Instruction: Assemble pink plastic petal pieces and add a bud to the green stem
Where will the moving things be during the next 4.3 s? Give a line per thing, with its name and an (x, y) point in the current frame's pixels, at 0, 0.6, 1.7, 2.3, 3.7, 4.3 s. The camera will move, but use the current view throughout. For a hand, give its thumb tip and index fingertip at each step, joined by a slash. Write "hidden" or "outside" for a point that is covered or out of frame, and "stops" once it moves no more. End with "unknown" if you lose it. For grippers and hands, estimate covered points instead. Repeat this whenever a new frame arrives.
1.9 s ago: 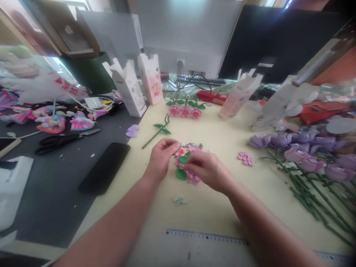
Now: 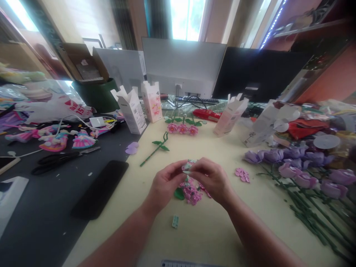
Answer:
left hand: (187, 175)/(187, 162) (186, 173)/(186, 163) (186, 174)/(188, 164) (185, 175)/(188, 166) (185, 175)/(186, 167) (186, 175)/(187, 171)
right hand: (189, 173)/(191, 174) (189, 172)/(190, 173) (190, 172)/(186, 168) (188, 175)/(186, 170) (186, 176)/(188, 175) (185, 176)/(188, 176)

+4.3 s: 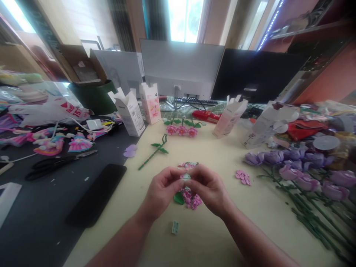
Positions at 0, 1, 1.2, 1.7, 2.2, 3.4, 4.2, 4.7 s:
white and mint plastic bud: (186, 177) (184, 174) (184, 175) (176, 168) (174, 168) (185, 175) stops
small mint green plastic piece: (176, 228) (176, 228) (176, 228) (176, 228) (178, 227) (188, 170) (186, 174) (185, 175)
left hand: (186, 180)/(187, 175) (185, 179)/(185, 171) (185, 178)/(186, 172) (177, 170)/(174, 167) (175, 170)/(174, 167) (187, 179)/(186, 171) stops
right hand: (185, 181)/(188, 180) (187, 179)/(186, 176) (186, 179)/(188, 178) (182, 223)/(181, 224) (181, 228)/(178, 223) (189, 175)/(192, 175) (188, 177)/(189, 177) (189, 175)/(185, 174)

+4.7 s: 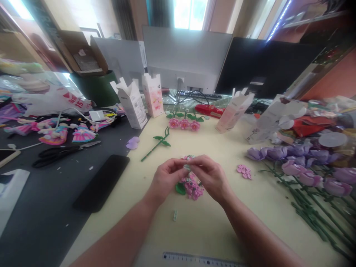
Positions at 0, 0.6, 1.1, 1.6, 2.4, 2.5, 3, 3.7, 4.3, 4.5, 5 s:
left hand: (189, 170)/(189, 164) (187, 167)/(187, 164) (188, 168)/(186, 165) (188, 170)/(185, 168) (184, 166)/(184, 168) (182, 163)/(185, 165) (188, 170)/(189, 163) (186, 169)/(191, 166) (188, 173)/(191, 166) stops
right hand: (192, 166)/(187, 165) (189, 171)/(185, 165) (188, 172)/(187, 168) (189, 171)/(189, 171) (186, 169)/(187, 172) (186, 167)/(187, 171) (189, 165)/(188, 173) (190, 168)/(185, 172) (191, 167)/(184, 174) stops

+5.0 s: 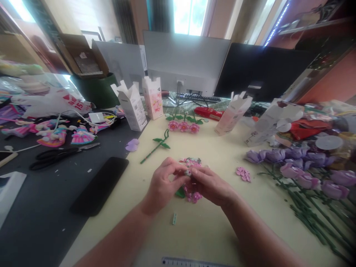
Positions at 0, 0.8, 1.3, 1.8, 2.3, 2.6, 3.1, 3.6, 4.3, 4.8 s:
white and mint plastic bud: (188, 173) (187, 173) (175, 160) (173, 161) (174, 163) (175, 163) (184, 170) stops
small mint green plastic piece: (174, 219) (174, 219) (174, 219) (177, 205) (179, 193) (180, 186) (188, 168) (187, 173) stops
left hand: (187, 176)/(189, 171) (188, 176)/(191, 167) (175, 160)/(175, 154) (172, 162)/(172, 157) (173, 165)/(173, 160) (174, 165)/(174, 160) (184, 171)/(185, 166) stops
right hand: (192, 169)/(185, 179) (190, 170)/(184, 174) (183, 217)/(177, 219) (187, 204)/(183, 207) (181, 205)/(181, 208) (188, 193)/(185, 195) (190, 171)/(189, 169) (191, 172)/(188, 172) stops

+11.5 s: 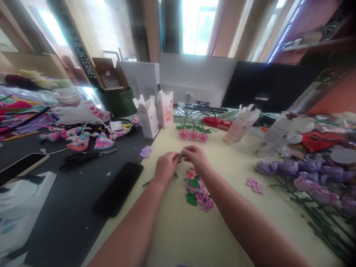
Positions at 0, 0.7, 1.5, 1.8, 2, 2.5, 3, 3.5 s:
green stem with leaves: (174, 171) (175, 170) (175, 171) (175, 171) (175, 171) (174, 172) (176, 171) (169, 164)
left hand: (180, 156)/(181, 157) (179, 156)/(180, 157) (179, 155)/(180, 157) (178, 155)/(179, 158) (179, 155)/(179, 158) (178, 154)/(178, 158) (178, 154)/(179, 156) (169, 154)/(168, 158)

